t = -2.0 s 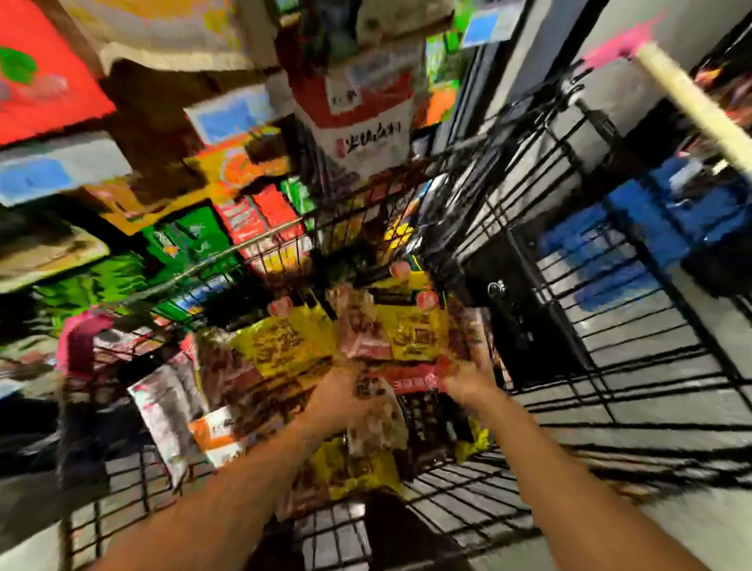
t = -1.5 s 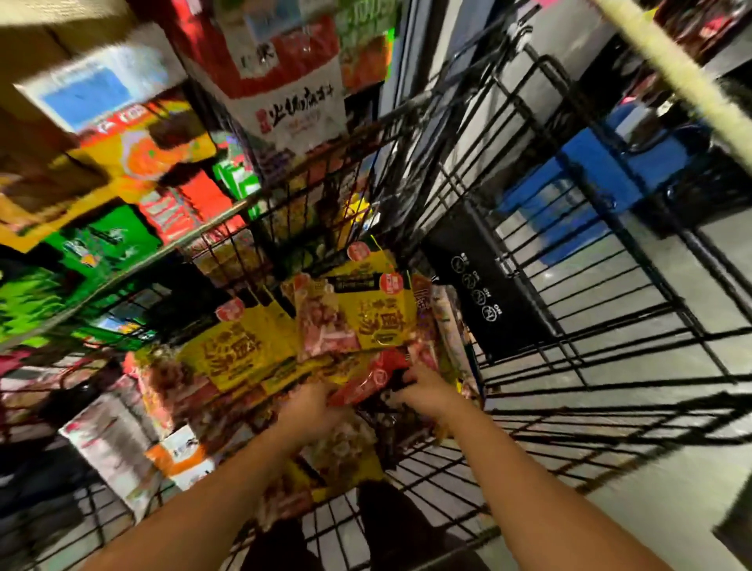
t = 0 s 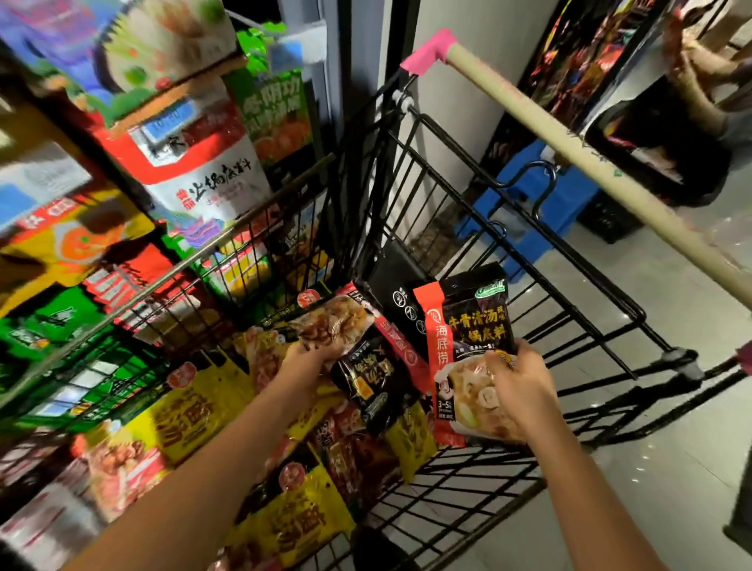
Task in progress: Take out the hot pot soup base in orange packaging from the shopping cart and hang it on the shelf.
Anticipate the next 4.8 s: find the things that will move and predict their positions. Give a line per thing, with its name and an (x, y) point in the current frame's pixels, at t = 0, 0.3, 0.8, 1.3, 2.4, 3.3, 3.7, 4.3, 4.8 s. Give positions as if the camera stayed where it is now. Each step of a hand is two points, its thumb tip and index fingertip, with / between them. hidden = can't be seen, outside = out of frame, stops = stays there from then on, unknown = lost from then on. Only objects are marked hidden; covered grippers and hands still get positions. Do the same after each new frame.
black and red mushroom soup base packet: (358, 357) (286, 389) (240, 435) (270, 384) (294, 425) (298, 405) (297, 443) hidden hidden
black and red beef bone soup base packet: (472, 356) (420, 343) (372, 340) (333, 350) hidden hidden hidden hidden hidden
black and red spicy soup base packet: (49, 524) (49, 524) (49, 524) (49, 524) (49, 524) (49, 524) (49, 524) (40, 523) (78, 505)
yellow mushroom soup packet: (165, 430) (165, 430) (165, 430) (165, 430) (172, 433) (190, 425) (228, 417) (230, 425) (237, 438)
left hand: (343, 352)/(331, 352) (285, 342)/(283, 334) (257, 389)/(284, 391) (283, 366)/(161, 337) (158, 449)/(135, 450) (167, 472)/(170, 459) (203, 474)/(152, 477) (85, 529)/(5, 550) (72, 511)/(66, 527)
right hand: (487, 346)/(499, 338) (437, 332)/(440, 333) (368, 317)/(381, 307) (325, 370)/(317, 371) (290, 433)/(303, 410) (275, 413)/(311, 394) (260, 389)/(297, 381) (207, 434)/(250, 383) (228, 437)/(257, 391)

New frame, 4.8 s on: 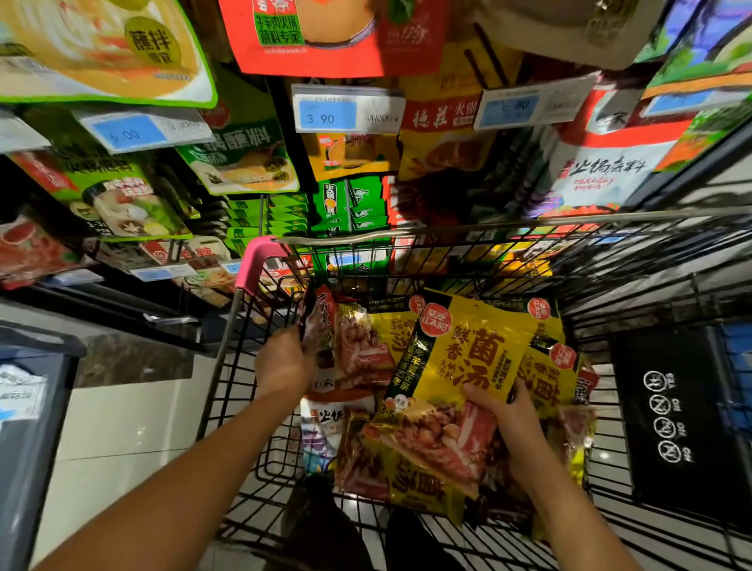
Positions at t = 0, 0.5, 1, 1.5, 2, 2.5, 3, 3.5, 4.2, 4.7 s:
black and red spicy soup base packet: (315, 336) (355, 356) (348, 351) (292, 339) hidden hidden hidden hidden hidden hidden
yellow mushroom soup packet: (452, 386) (479, 387) (446, 390) (436, 379) hidden hidden hidden hidden hidden hidden
left hand: (312, 337)/(301, 344) (367, 364)/(336, 318) (361, 368)/(332, 349) (259, 318)/(262, 328) unknown
right hand: (464, 385)/(487, 362) (481, 384)/(511, 366) (456, 390)/(490, 372) (432, 367)/(468, 329) unknown

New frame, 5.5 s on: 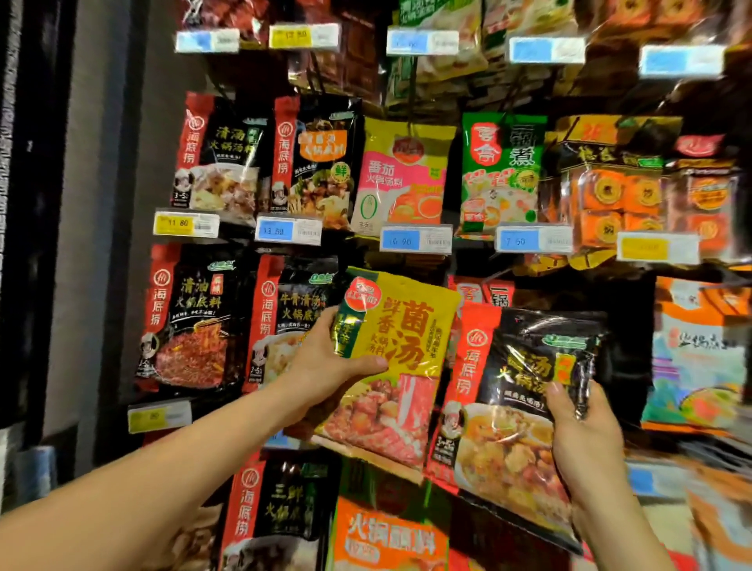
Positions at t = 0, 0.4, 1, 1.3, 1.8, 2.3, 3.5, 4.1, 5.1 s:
black and red mushroom soup base packet: (519, 418) (538, 402) (548, 398) (557, 397) (553, 395) (543, 390) (334, 365) (131, 452) (175, 511)
black and red beef bone soup base packet: hidden hidden hidden hidden hidden hidden (423, 349) (306, 408) (304, 441)
yellow mushroom soup packet: (385, 371) (400, 341) (391, 328) (385, 324) (392, 346) (398, 334) hidden (397, 332) (397, 332)
left hand: (389, 358)/(349, 302) (409, 338)/(362, 273) (394, 310)/(372, 284) (385, 300)/(375, 288) (387, 325)/(358, 285) (398, 315)/(370, 279) (326, 349)/(296, 317) (127, 433)/(108, 364) (147, 489)/(136, 441)
right hand: (554, 373)/(577, 361) (585, 355)/(610, 346) (599, 358)/(623, 347) (607, 355)/(625, 341) (603, 352)/(623, 340) (592, 349)/(610, 339) (410, 323)/(434, 314) (324, 378)/(342, 360) (327, 416)/(342, 395)

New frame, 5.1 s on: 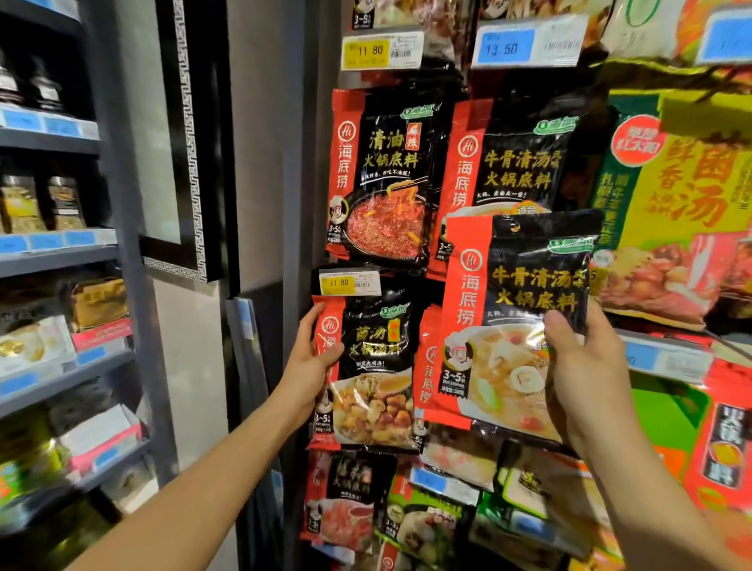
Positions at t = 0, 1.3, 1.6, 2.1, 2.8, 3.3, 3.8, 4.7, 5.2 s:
black and red mushroom soup base packet: (370, 371) (384, 369) (383, 366) (376, 367) (374, 367) (367, 347) stops
black and red beef bone soup base packet: (511, 330) (525, 329) (524, 328) (516, 330) (512, 361) (532, 299) (502, 206) (483, 198) (493, 186)
left hand: (341, 348)/(328, 305) (363, 328)/(331, 300) (358, 324)/(334, 302) (358, 326)/(340, 297) (391, 363)/(364, 315) (405, 265)/(403, 268) (495, 65)/(519, 7) (500, 66)/(528, 7) (502, 67)/(528, 11)
right hand: (551, 307)/(561, 285) (565, 318)/(560, 293) (562, 313)/(562, 285) (556, 315)/(553, 287) (551, 340)/(551, 313) (570, 286)/(578, 252) (543, 190)/(541, 169) (533, 175)/(562, 167) (541, 169)/(603, 93)

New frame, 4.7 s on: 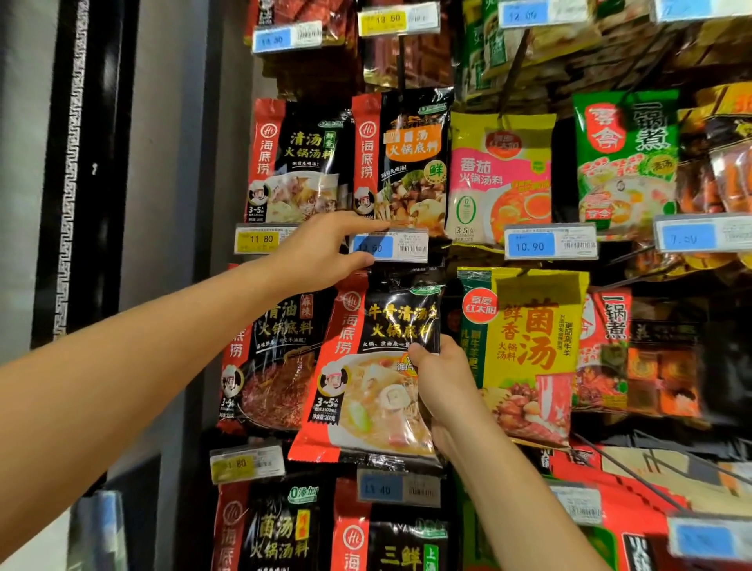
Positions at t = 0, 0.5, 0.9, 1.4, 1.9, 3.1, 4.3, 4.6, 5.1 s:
black and red beef bone soup base packet: (374, 367) (377, 366) (390, 365) (379, 364) (391, 343) hidden hidden hidden hidden
left hand: (372, 255)/(386, 216) (374, 256)/(387, 218) (372, 257)/(386, 218) (373, 256)/(384, 217) (423, 381)/(426, 359) outside unknown
right hand: (415, 338)/(439, 325) (419, 336)/(451, 279) (425, 337)/(434, 279) (388, 358)/(427, 290) (477, 448)/(476, 396) unknown

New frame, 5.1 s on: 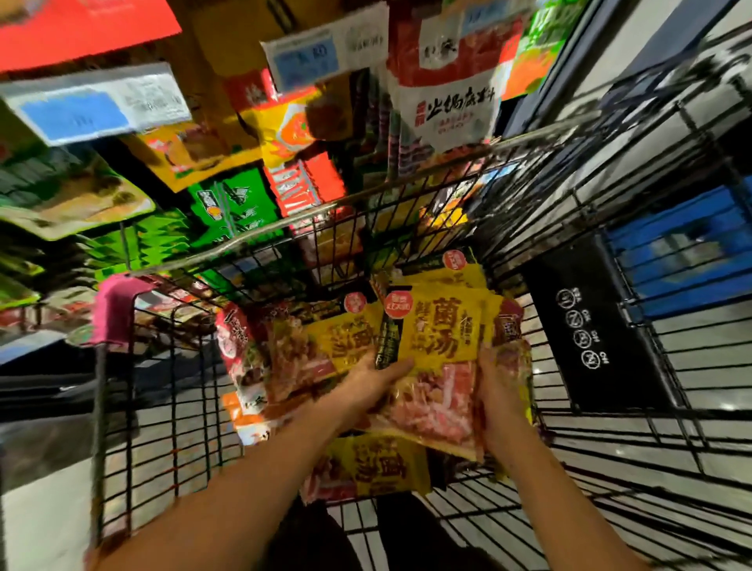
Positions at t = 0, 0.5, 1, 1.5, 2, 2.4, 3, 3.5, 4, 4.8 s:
yellow mushroom soup packet: (489, 341) (489, 349) (490, 351) (478, 348) (522, 333) (566, 328) (566, 327) (587, 279) hidden hidden
yellow mushroom soup packet: (429, 365) (431, 374) (435, 387) (450, 371) (508, 342) (552, 335) (551, 336) hidden hidden hidden
yellow mushroom soup packet: (323, 347) (330, 344) (331, 364) (379, 355) (454, 346) (497, 328) (497, 339) (429, 397) hidden hidden
yellow mushroom soup packet: (435, 274) (435, 274) (435, 274) (435, 274) (435, 274) (430, 286) (398, 330) (210, 337) hidden hidden
left hand: (420, 362)/(404, 365) (332, 352)/(307, 301) (347, 354)/(320, 328) (378, 346)/(367, 344) (448, 335)/(416, 313) (423, 309)/(417, 262) (402, 314)/(383, 303) (201, 329)/(176, 311) unknown
right hand: (473, 338)/(451, 349) (448, 364)/(455, 352) (449, 376)/(458, 366) (445, 364)/(464, 344) (452, 356)/(489, 336) (495, 347)/(528, 332) (493, 352)/(526, 330) (451, 356)/(467, 340) unknown

